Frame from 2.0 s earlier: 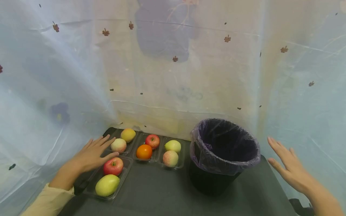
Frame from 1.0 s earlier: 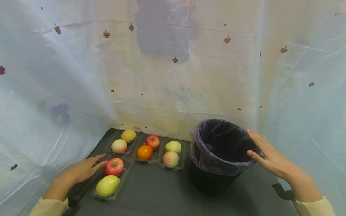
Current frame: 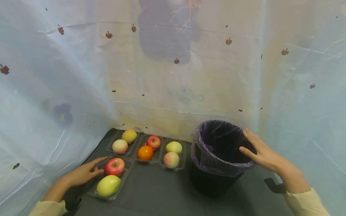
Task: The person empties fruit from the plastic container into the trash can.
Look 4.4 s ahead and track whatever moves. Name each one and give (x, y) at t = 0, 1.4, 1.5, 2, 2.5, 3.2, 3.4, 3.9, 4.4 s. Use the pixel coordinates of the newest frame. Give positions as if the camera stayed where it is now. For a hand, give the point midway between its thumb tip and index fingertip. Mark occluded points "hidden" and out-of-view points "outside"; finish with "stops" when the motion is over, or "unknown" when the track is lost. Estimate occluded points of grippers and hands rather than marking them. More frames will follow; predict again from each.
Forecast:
clear plastic container: (110, 179) (115, 177) (115, 176) (117, 174) (118, 175) (116, 173) (115, 173) (120, 167) (126, 160)
red apple: (115, 167) (119, 166) (119, 165) (122, 164) (124, 165) (121, 163) (121, 162) (125, 156) (130, 150)
yellow-green lemon: (109, 186) (115, 184) (115, 184) (119, 181) (120, 182) (118, 181) (117, 180) (122, 176) (129, 169)
left hand: (102, 166) (108, 163) (108, 162) (108, 161) (108, 161) (106, 159) (105, 158) (109, 153) (113, 147)

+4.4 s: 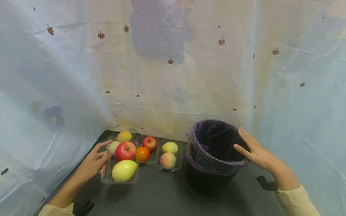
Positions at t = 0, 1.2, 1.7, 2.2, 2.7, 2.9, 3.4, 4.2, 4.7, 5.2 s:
clear plastic container: (121, 162) (145, 145) (156, 135) (163, 128) (170, 121) (172, 117) (179, 111) (185, 111) (189, 111) (191, 110)
red apple: (125, 152) (148, 133) (156, 123) (162, 117) (168, 110) (170, 106) (178, 100) (185, 101) (188, 101) (192, 100)
yellow-green lemon: (124, 170) (150, 151) (160, 141) (167, 134) (173, 126) (175, 122) (183, 116) (188, 117) (191, 119) (193, 119)
left hand: (108, 149) (131, 130) (139, 120) (146, 112) (152, 104) (156, 101) (164, 94) (173, 95) (179, 95) (184, 95)

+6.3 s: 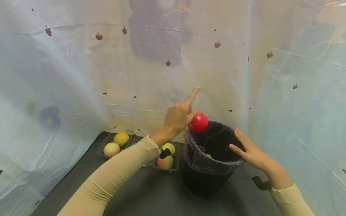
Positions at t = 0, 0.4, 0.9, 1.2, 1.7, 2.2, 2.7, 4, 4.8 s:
clear plastic container: (197, 110) (195, 110) (183, 112) (177, 113) (167, 117) (162, 129) (158, 148) (137, 186) (131, 189)
left hand: (192, 99) (189, 100) (175, 101) (168, 103) (156, 107) (148, 116) (145, 133) (130, 168) (123, 174)

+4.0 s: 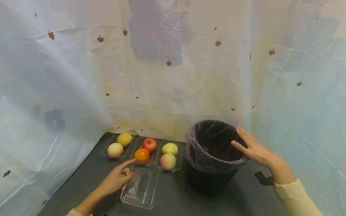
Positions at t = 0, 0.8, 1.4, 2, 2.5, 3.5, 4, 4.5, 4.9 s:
clear plastic container: (141, 186) (134, 188) stops
left hand: (133, 167) (126, 174) (124, 177) (121, 177) (117, 164) (108, 141) (105, 141) stops

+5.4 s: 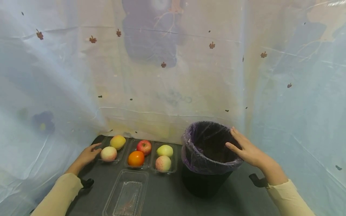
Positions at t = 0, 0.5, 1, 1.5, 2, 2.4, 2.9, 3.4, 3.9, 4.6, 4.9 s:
clear plastic container: (112, 150) (112, 150) (111, 151) (111, 151) (111, 151) (109, 150) (110, 149) (115, 146) (123, 141) (134, 134) (139, 130)
pale cream peach: (109, 154) (109, 155) (110, 156) (108, 156) (109, 156) (109, 155) (110, 152) (115, 149) (124, 145) (135, 138) (140, 134)
yellow-orange peach: (118, 142) (116, 143) (116, 143) (114, 143) (113, 143) (112, 143) (113, 139) (118, 135) (128, 131) (140, 123) (145, 119)
left hand: (98, 147) (99, 148) (99, 149) (96, 147) (92, 147) (90, 146) (92, 143) (97, 139) (106, 134) (117, 125) (121, 122)

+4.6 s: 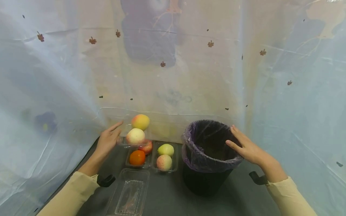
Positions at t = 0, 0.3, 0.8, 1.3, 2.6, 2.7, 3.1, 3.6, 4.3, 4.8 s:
clear plastic container: (135, 133) (139, 129) (147, 125) (154, 120) (167, 116) (168, 116) (171, 116) (174, 116) (178, 116) (180, 116)
pale cream peach: (136, 137) (140, 133) (148, 130) (156, 125) (169, 120) (169, 120) (172, 119) (175, 120) (179, 121) (181, 121)
yellow-orange peach: (141, 122) (145, 119) (153, 115) (160, 109) (171, 105) (172, 105) (174, 104) (176, 104) (180, 104) (181, 104)
left hand: (118, 125) (122, 122) (131, 117) (138, 112) (152, 105) (153, 105) (156, 104) (160, 103) (166, 103) (169, 103)

